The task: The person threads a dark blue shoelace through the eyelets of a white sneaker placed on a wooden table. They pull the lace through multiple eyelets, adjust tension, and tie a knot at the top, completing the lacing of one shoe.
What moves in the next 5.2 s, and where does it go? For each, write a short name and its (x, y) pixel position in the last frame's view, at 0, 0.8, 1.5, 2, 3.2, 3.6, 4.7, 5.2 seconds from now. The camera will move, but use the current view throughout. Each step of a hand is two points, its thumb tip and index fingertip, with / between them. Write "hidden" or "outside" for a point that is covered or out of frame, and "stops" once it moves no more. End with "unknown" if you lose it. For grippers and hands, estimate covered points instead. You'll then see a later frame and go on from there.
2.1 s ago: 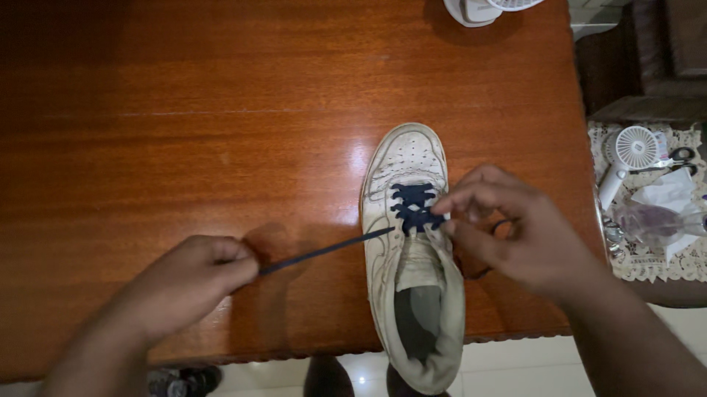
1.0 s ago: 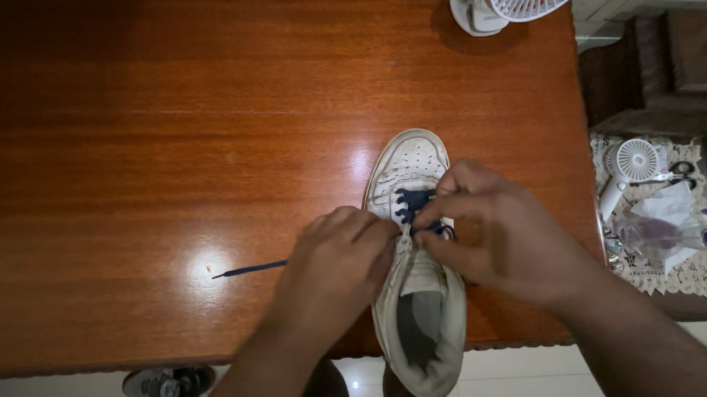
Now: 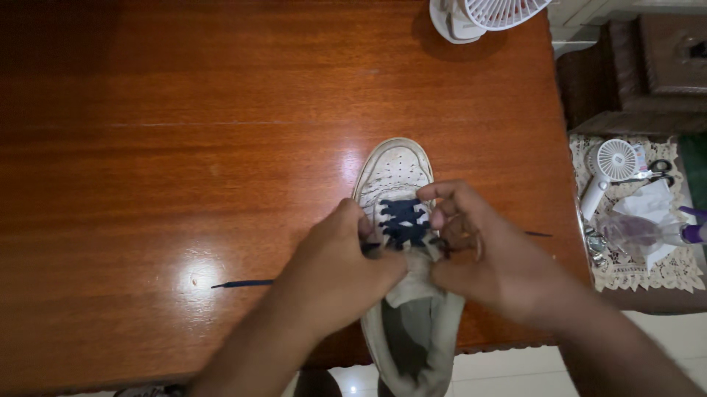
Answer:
left hand: (412, 256)/(377, 232) (363, 242)/(354, 258) (300, 258)/(300, 245) (386, 277)/(366, 263) (338, 204)/(345, 217) (290, 205)/(298, 205) (104, 154)/(54, 153) outside/(21, 94)
right hand: (434, 278)/(420, 203) (449, 262)/(438, 213) (446, 256)/(438, 217) (454, 275)/(448, 225) (441, 281)/(459, 234) (441, 283)/(449, 223) (448, 281)/(459, 227) (457, 260)/(459, 257)

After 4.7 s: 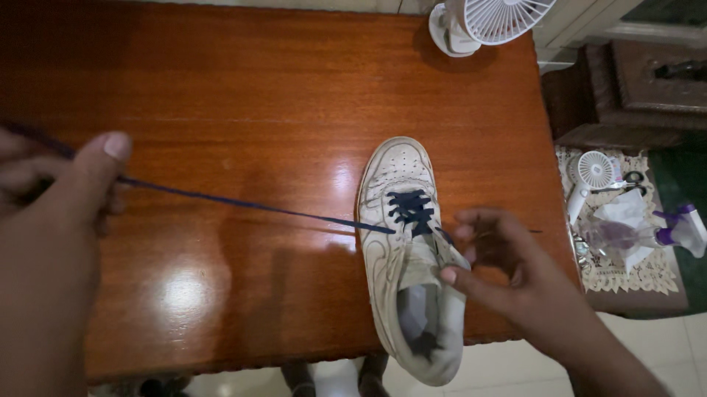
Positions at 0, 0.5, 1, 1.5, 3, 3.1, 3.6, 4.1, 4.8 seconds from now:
white sneaker: (410, 258) (411, 256) (406, 255) (415, 265) (404, 234) (405, 234) (403, 234) (410, 246) (414, 249)
dark blue shoelace: (404, 214) (406, 211) (403, 210) (410, 215) (390, 202) (392, 202) (396, 201) (406, 206) (413, 217)
left hand: (111, 140)/(55, 138) outside/(40, 69) (15, 113)/(55, 84) (432, 239)/(430, 238) (423, 233)/(422, 235) (422, 232)/(421, 236) (426, 233)/(428, 239) (431, 233)/(428, 235) (403, 244)/(405, 217)
right hand: (448, 279)/(456, 228) (455, 259)/(456, 258) (466, 257)/(449, 256) (471, 256)/(448, 251) (470, 251)/(452, 233) (470, 251)/(450, 233) (464, 251)/(445, 231) (458, 235)/(444, 236) (513, 231)/(495, 240)

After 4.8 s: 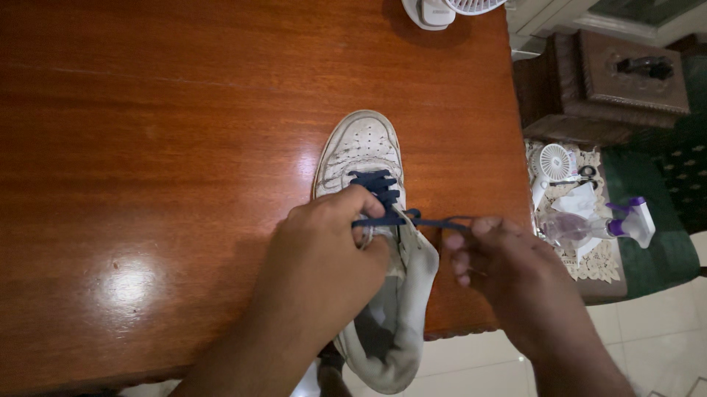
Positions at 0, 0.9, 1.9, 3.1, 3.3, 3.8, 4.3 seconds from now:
white sneaker: (384, 245) (391, 247) (391, 245) (384, 244) (381, 246) (373, 252) (371, 253)
left hand: (372, 239)/(375, 210) (378, 241)/(380, 188) (372, 244)/(376, 178) (372, 258)/(344, 203) (368, 255)/(343, 202) (359, 255)/(335, 205) (353, 256)/(326, 209)
right hand: (486, 226)/(468, 235) (552, 261)/(537, 275) (607, 291)/(580, 297) (555, 327)/(559, 333) (547, 258)/(538, 245) (414, 224)/(407, 226) (577, 205)/(565, 250)

